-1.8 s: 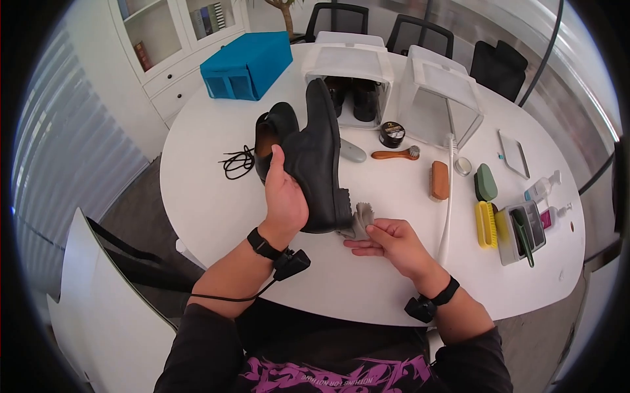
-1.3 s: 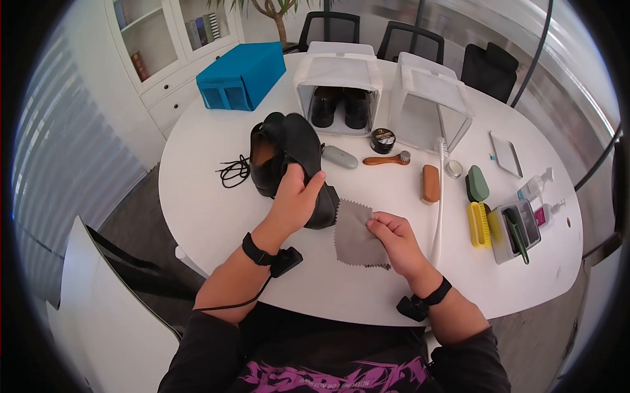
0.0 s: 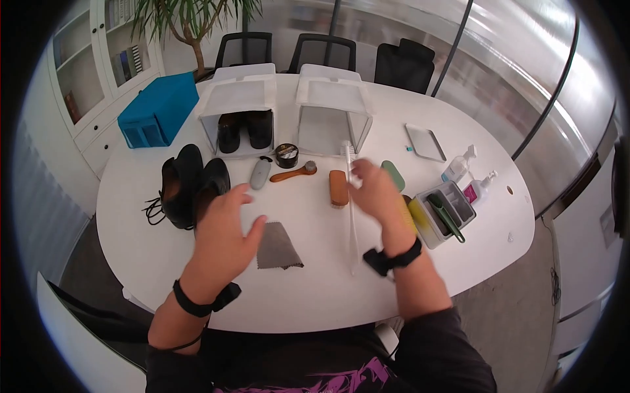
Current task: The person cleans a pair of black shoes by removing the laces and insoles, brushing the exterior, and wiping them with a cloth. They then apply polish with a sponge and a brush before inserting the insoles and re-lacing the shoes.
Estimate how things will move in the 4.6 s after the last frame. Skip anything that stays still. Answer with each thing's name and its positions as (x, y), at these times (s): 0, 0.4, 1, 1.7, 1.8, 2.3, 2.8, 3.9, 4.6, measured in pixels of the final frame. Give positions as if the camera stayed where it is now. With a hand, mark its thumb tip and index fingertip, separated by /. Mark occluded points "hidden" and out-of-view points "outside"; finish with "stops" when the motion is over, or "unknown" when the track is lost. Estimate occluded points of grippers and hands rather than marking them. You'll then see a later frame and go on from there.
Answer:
grey cloth: (278, 248) (278, 248) (278, 248) (278, 248) (278, 248) (278, 248) (275, 249) (298, 234) (297, 237)
small round silver tin: (363, 168) (363, 167) (329, 191) (321, 193) (318, 194) (357, 169) (365, 176) stops
left hand: (255, 220)/(238, 186) (260, 223)/(262, 201) (270, 230)/(274, 211) (266, 226)/(269, 210) (266, 226)/(269, 209) (271, 233)/(263, 208) (272, 231)/(269, 211) (230, 202)/(225, 187) (216, 200)/(198, 188)
right hand: (344, 184)/(354, 167) (360, 179)/(371, 154) (346, 187)/(307, 176) (326, 160)/(284, 192) (320, 165)/(283, 192) (348, 184)/(362, 161) (359, 183)/(374, 164) (301, 225)/(300, 211) (300, 225)/(304, 207)

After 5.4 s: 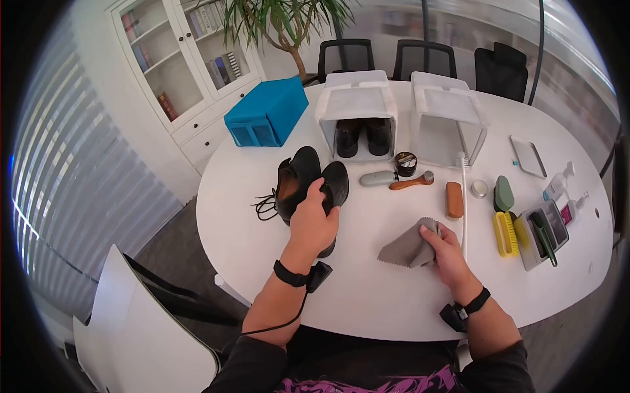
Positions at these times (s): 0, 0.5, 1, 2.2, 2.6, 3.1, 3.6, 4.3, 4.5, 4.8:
black leather shoe: (332, 198) (327, 206) (327, 206) (366, 269) (366, 261) (370, 238) (376, 226) stops
grey cloth: (409, 246) (408, 242) (416, 233) (412, 229) (384, 240) (391, 271) (382, 273) (398, 273) (414, 239) (431, 227)
left hand: (333, 207)/(321, 181) (267, 181)/(258, 176) (319, 189)/(316, 192) (366, 320)/(369, 292) (369, 302)/(369, 282) (362, 252)/(371, 250) (348, 227)/(362, 229) (332, 220)/(344, 222) (316, 213)/(315, 202) (304, 214)/(292, 188)
right hand: (424, 227)/(417, 227) (409, 245)/(427, 219) (421, 237)/(437, 213) (421, 238)/(427, 216) (401, 272)/(387, 240) (391, 283)/(378, 257) (385, 300)/(366, 278) (414, 262)/(402, 250) (426, 240)/(429, 221) (423, 240)/(442, 213)

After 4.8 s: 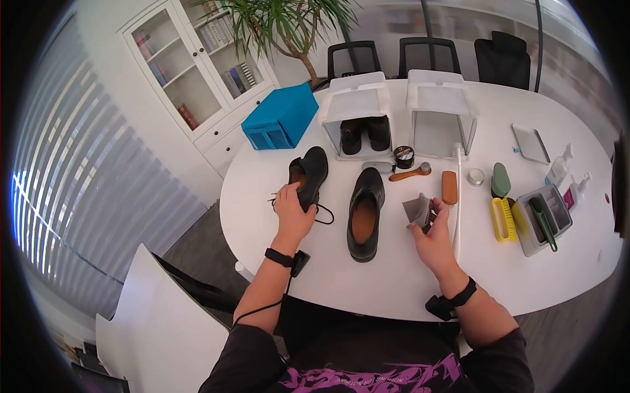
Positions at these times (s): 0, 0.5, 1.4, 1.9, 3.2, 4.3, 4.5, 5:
black leather shoe: (309, 177) (305, 174) (419, 191) (419, 203) (406, 207) (360, 191) (357, 191) (359, 196)
grey cloth: (418, 211) (416, 212) hidden hidden hidden (413, 231) stops
wooden block shoe brush: (449, 187) (449, 187) (449, 187) (449, 187) (449, 187) (447, 184) (447, 181) (473, 154)
left hand: (310, 205)/(299, 183) (307, 208)/(303, 191) (394, 261)/(400, 258) (393, 268)/(406, 246) (386, 239)/(390, 225) (335, 170)/(362, 162) (328, 175)/(357, 170) (331, 184)/(354, 178)
right hand: (414, 224)/(433, 200) (414, 224)/(432, 201) (423, 235)/(420, 196) (417, 217)/(421, 201) (396, 236)/(422, 201) (433, 196)/(445, 186) (434, 191)/(446, 182) (465, 163)/(477, 157)

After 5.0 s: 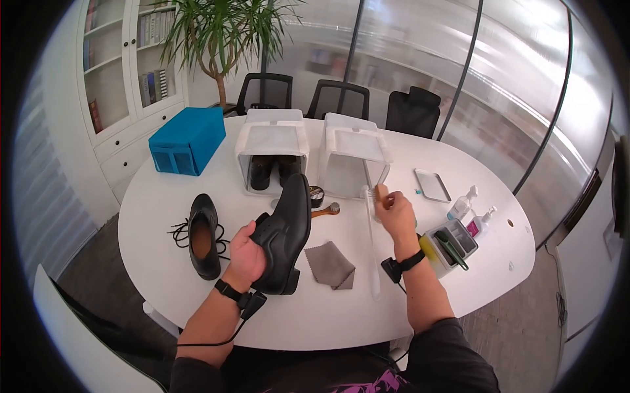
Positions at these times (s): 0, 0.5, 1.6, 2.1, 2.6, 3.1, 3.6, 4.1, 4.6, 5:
black leather shoe: (283, 235) (281, 237) (279, 232) (286, 232) (286, 230) (277, 222) (283, 255) (301, 246) (289, 251) (308, 241)
wooden block shoe brush: (382, 196) (398, 189) (295, 208) (299, 176) (306, 207) (302, 198) (301, 226) (316, 223) (330, 220) (254, 254)
left hand: (252, 221)/(276, 216) (249, 216)/(282, 215) (255, 218)/(286, 212) (258, 219)/(289, 213) (263, 223)/(293, 217) (293, 245)/(294, 235) (316, 259)/(317, 266) (306, 264)/(314, 259) (315, 260)/(309, 279) (312, 265)/(315, 260)
right hand: (379, 204)/(389, 199) (397, 200)/(406, 190) (299, 229)/(300, 200) (302, 198)/(303, 174) (312, 229)/(307, 201) (316, 219)/(305, 196) (319, 236)/(301, 222) (250, 288)/(234, 292) (342, 229)/(330, 220) (276, 258)/(263, 254)

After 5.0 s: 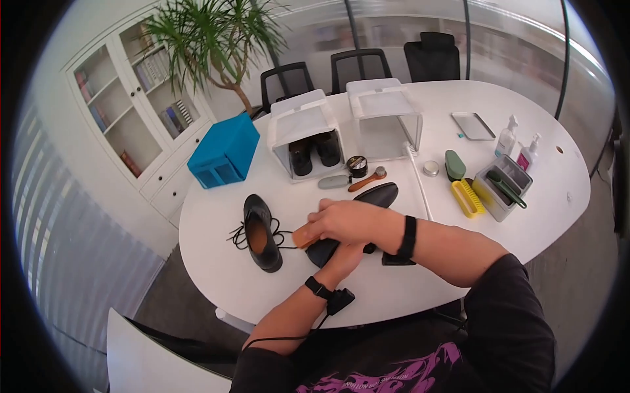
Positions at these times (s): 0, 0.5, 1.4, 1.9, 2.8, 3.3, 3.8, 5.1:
black leather shoe: (359, 211) (349, 220) (337, 204) (299, 208) (335, 212) (343, 219) (327, 216) (360, 217)
wooden block shoe brush: (305, 236) (382, 179) (348, 174) (350, 232) (359, 162) (363, 157) (361, 177) (367, 195)
left hand: (368, 234)/(371, 229) (361, 234)/(366, 236) (326, 205)/(343, 198) (277, 203)/(295, 191) (317, 218)/(335, 208) (336, 232)/(349, 217) (319, 230)/(333, 213) (329, 208)/(360, 201)
right hand: (328, 235)/(314, 234) (398, 188)/(383, 180) (357, 199)/(355, 185) (359, 253)/(356, 237) (365, 167)/(353, 150) (370, 162)/(357, 148) (371, 182)/(358, 160) (394, 217)/(367, 204)

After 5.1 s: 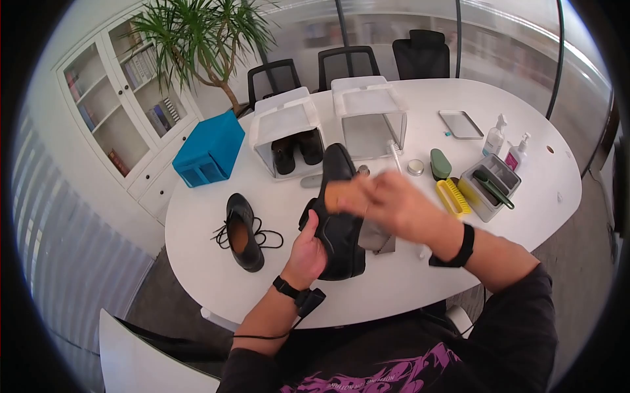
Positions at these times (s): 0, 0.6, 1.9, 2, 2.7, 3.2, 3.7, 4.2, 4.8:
black leather shoe: (340, 218) (309, 204) (305, 202) (305, 202) (314, 205) (318, 206) (317, 200) (294, 202) (298, 205)
grey cloth: (377, 238) (377, 238) (418, 148) (417, 152) (290, 188) (295, 177) (309, 255) (345, 246) (345, 246)
wooden block shoe brush: (345, 196) (424, 175) (424, 199) stops
left hand: (308, 209)/(340, 202) (279, 200)/(302, 188) (271, 199)/(295, 188) (272, 199)/(295, 188) (286, 205)/(312, 193) (289, 206)/(321, 195) (285, 206)/(319, 198) (261, 204)/(288, 188) (263, 204)/(290, 189)
right hand: (372, 219)/(343, 205) (426, 186)/(431, 181) (428, 147)/(429, 143) (428, 149)/(430, 147) (330, 219)/(297, 200) (329, 187)/(309, 159) (335, 264)/(316, 244) (368, 200)/(370, 196) (314, 190)/(310, 180)

